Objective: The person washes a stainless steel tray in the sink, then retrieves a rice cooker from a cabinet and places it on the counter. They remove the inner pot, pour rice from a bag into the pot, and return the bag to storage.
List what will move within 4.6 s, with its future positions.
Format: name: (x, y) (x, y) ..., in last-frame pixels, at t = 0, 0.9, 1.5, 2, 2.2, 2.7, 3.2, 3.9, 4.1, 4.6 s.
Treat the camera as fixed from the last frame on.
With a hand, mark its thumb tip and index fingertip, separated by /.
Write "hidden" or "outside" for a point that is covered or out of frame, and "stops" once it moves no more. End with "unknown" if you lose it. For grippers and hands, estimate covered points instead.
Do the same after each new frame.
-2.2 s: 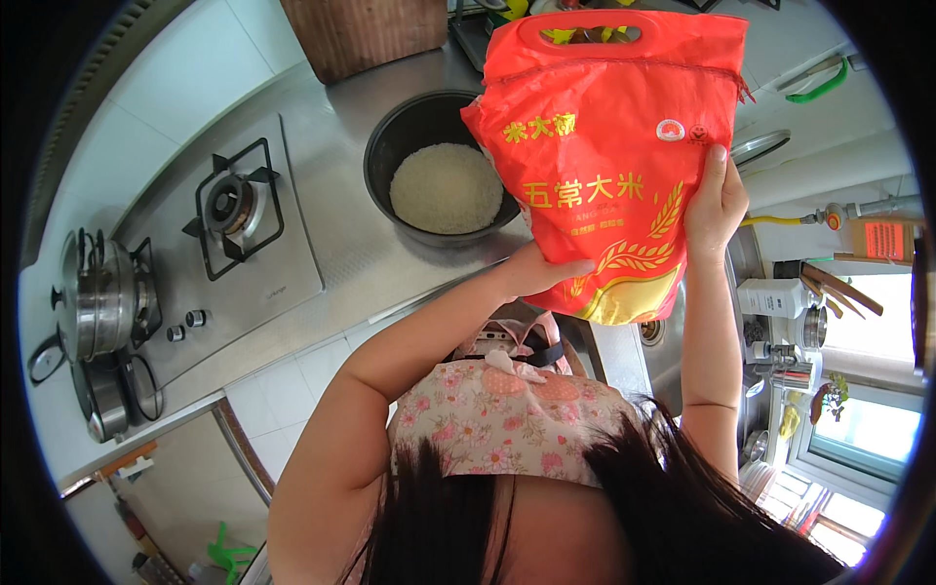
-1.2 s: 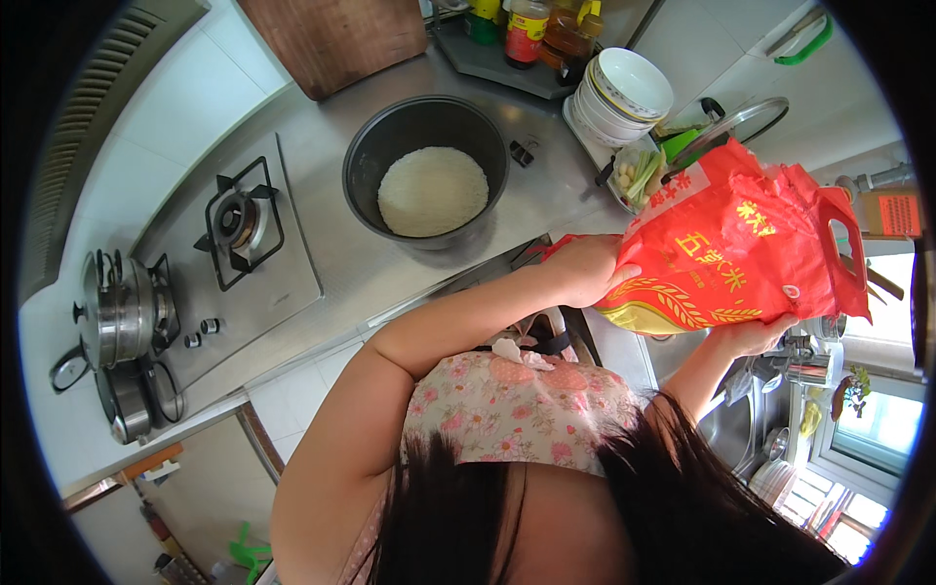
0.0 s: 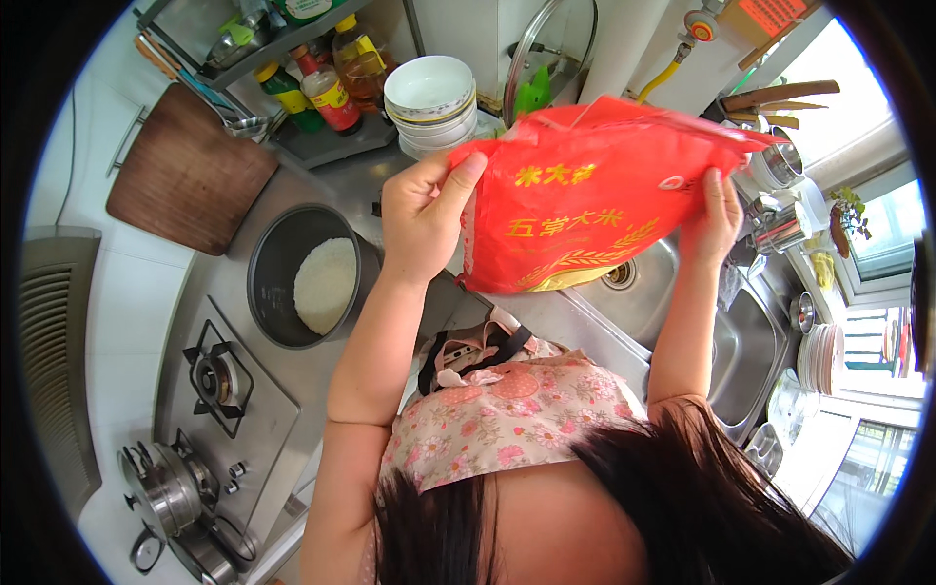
red rice bag: (585, 193) (565, 191) (547, 230) (550, 242) (541, 252) (576, 243) (562, 257) (580, 244) (568, 257) (561, 259)
left hand: (477, 163)/(492, 159) (463, 180)/(477, 173) (442, 182)/(439, 166) (474, 224)/(469, 220) (479, 227)/(475, 233) (516, 239)/(501, 202) (518, 230)/(512, 218) (522, 246)/(505, 231) (519, 240)/(504, 228) (503, 245)/(490, 225)
right hand: (713, 175)/(704, 159) (574, 56)/(588, 66) (500, 217)/(492, 182) (506, 208)/(511, 193) (495, 205)/(510, 192) (517, 211)/(536, 210) (499, 193)/(523, 192) (520, 208)/(545, 203) (510, 209)/(520, 194) (526, 247)/(534, 213)

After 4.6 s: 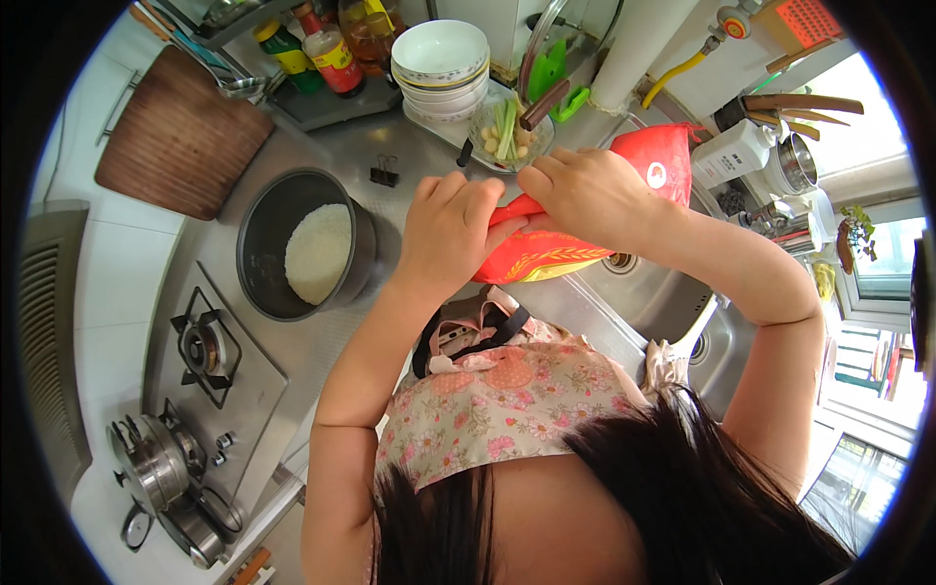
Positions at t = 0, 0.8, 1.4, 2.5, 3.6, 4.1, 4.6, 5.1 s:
red rice bag: (570, 241) (577, 248) (583, 246) (555, 236) (553, 237) (541, 250) (542, 262) (537, 260)
black binder clip: (383, 174) (383, 174) (383, 174) (383, 174) (388, 165) (473, 202) (504, 230) (508, 215)
left hand: (510, 222)/(499, 200) (525, 237)/(503, 209) (517, 237)/(505, 221) (490, 250)/(482, 240) (497, 250)/(486, 241) (492, 239)/(481, 231) (492, 243)/(481, 228) (478, 242)/(469, 230)
right hand: (534, 225)/(545, 190) (504, 205)/(539, 210) (516, 213)/(537, 214) (452, 198)/(467, 183) (388, 153)/(392, 142) (494, 198)/(481, 181) (527, 223)/(503, 209) (511, 235)/(501, 191)

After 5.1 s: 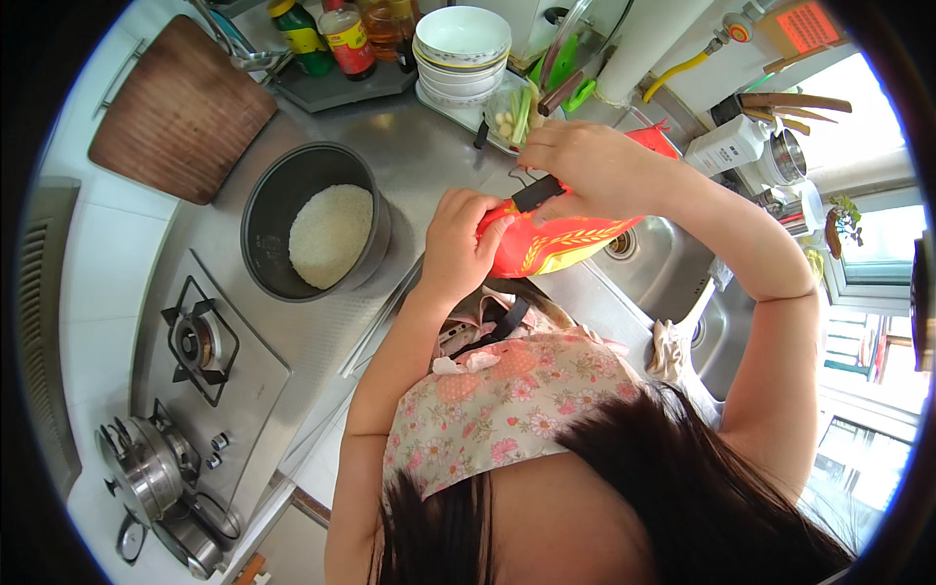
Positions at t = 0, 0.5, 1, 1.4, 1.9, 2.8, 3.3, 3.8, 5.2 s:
red rice bag: (567, 234) (566, 231) (555, 219) (545, 248) (426, 402) (301, 551) (284, 576) (254, 578) outside
black binder clip: (537, 192) (534, 190) (523, 193) (511, 252) (381, 443) (296, 577) outside outside outside
left hand: (507, 218)/(498, 205) (504, 214)/(497, 208) (498, 223)/(490, 215) (480, 296)/(473, 284) (372, 486)/(350, 473) outside outside outside outside
right hand: (546, 208)/(535, 166) (553, 213)/(533, 166) (612, 203)/(603, 168) (619, 227)/(610, 214) (421, 424)/(417, 415) (276, 557)/(270, 552) (264, 579)/(260, 575) (240, 578)/(238, 575) outside

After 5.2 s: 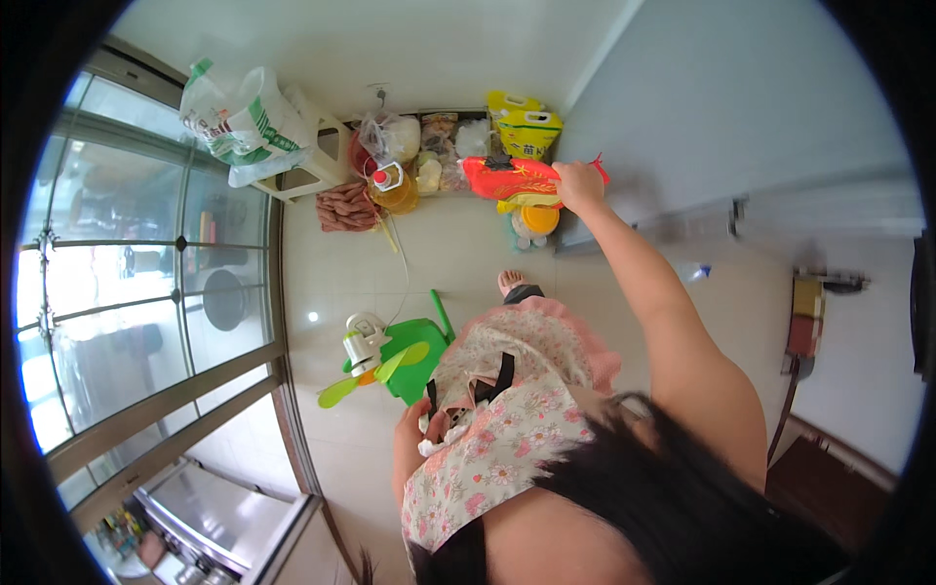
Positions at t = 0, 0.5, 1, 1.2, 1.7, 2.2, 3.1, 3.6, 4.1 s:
red rice bag: (519, 181) (533, 149) (524, 156) (524, 156) (524, 156) hidden hidden hidden hidden
black binder clip: (499, 165) (519, 145) (506, 150) hidden hidden hidden hidden hidden hidden
left hand: (440, 414)/(430, 401) (501, 410)/(474, 397) (484, 424)/(473, 399) (472, 446)/(459, 428) (470, 544)/(462, 538) (347, 550)/(341, 544) (202, 526)/(201, 524) (164, 497)/(164, 496) (143, 507)/(151, 509)
right hand: (559, 180)/(563, 176) (573, 147)/(570, 141) (526, 288)/(527, 288) (503, 331)/(502, 329) (431, 447)/(429, 440) (318, 504)/(318, 497) (193, 494)/(195, 489) (152, 462)/(153, 458) (132, 447)/(133, 444)

